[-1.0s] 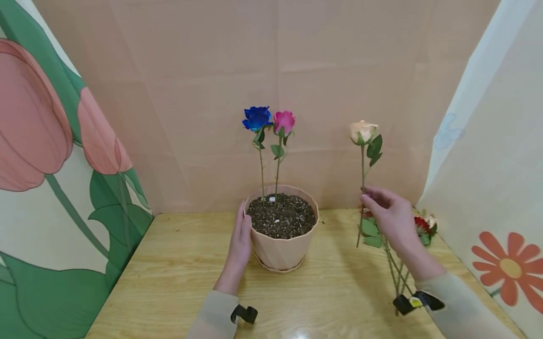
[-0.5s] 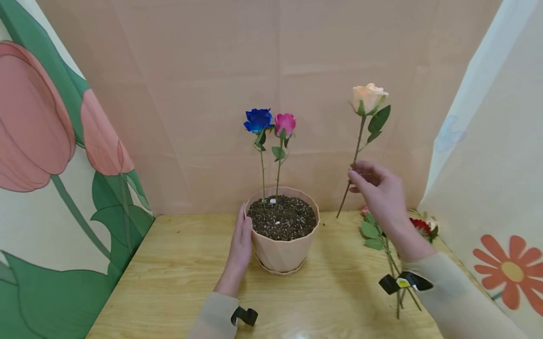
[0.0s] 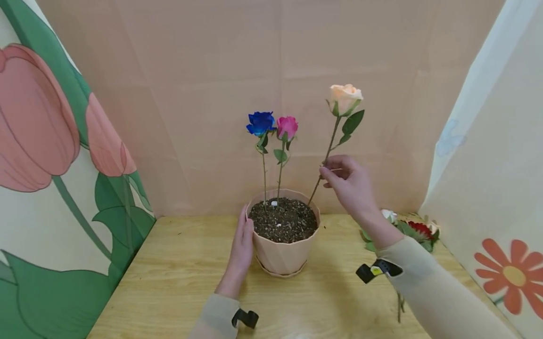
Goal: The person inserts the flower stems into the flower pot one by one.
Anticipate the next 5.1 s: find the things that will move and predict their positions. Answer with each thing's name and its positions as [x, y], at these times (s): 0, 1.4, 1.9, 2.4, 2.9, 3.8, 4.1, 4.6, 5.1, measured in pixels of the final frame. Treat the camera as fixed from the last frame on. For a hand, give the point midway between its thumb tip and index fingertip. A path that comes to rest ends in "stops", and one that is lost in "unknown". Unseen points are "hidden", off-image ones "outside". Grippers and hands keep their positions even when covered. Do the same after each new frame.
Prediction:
peach rose: [333, 137] [305, 152] [303, 154] [302, 157] stops
right hand: [331, 167] [310, 180] [309, 183] [308, 187] [308, 189] [307, 188] [312, 187] [338, 188] [369, 195]

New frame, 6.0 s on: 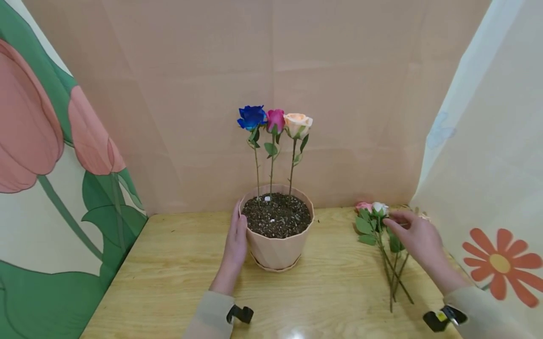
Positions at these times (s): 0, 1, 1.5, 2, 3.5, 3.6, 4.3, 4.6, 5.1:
white rose: [380, 239] [380, 239] [382, 236] [381, 237] [386, 231] [387, 225] [390, 209] [390, 203] [367, 171]
right hand: [396, 218] [395, 239] [393, 242] [391, 244] [398, 240] [397, 237] [390, 221] [387, 214] [376, 192]

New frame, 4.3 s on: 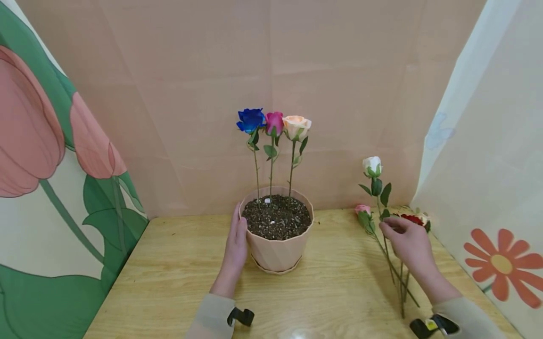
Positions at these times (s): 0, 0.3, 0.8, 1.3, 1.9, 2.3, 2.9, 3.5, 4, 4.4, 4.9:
white rose: [379, 209] [377, 198] [367, 169] [346, 143] [307, 127] [279, 139] [261, 152] [255, 155] [255, 163] [252, 170] [252, 171]
right hand: [391, 222] [387, 215] [375, 193] [353, 175] [310, 163] [286, 169] [270, 176] [263, 179] [264, 184] [264, 190] [265, 195]

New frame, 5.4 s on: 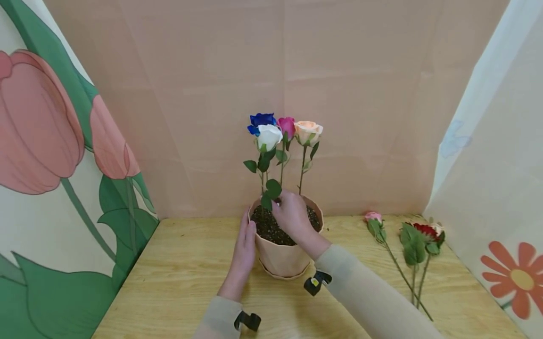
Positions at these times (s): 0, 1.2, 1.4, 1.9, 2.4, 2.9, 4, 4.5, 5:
white rose: [262, 175] [263, 179] [263, 178] [253, 177] [256, 174] [254, 175] [248, 177] stops
right hand: [275, 199] [274, 202] [274, 202] [268, 203] [269, 200] [269, 200] [282, 204] [331, 207] [376, 215]

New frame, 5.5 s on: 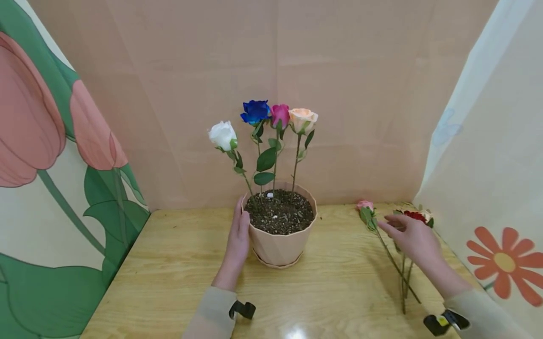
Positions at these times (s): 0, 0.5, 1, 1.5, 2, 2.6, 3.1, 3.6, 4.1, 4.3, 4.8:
light pink rose: [378, 234] [378, 234] [378, 234] [380, 235] [372, 236] [374, 235] [375, 233] [379, 221] [373, 211] [370, 205] [373, 192]
right hand: [391, 220] [397, 235] [394, 240] [392, 243] [386, 243] [389, 247] [390, 244] [387, 232] [378, 218] [375, 215] [370, 209]

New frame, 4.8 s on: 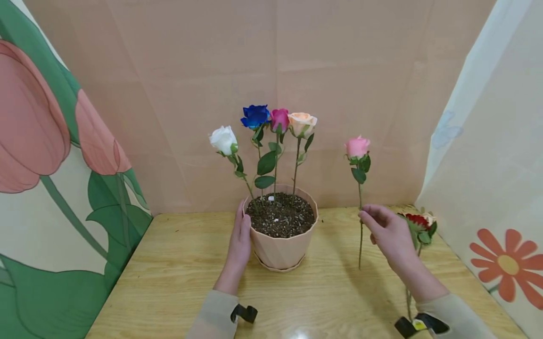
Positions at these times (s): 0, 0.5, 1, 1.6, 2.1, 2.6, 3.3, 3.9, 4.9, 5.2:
light pink rose: [361, 195] [357, 179] [342, 159] [306, 147] [287, 153] [279, 161] [276, 165] [271, 172] stops
right hand: [371, 211] [362, 199] [345, 183] [312, 172] [295, 172] [289, 177] [286, 182] [282, 188] stops

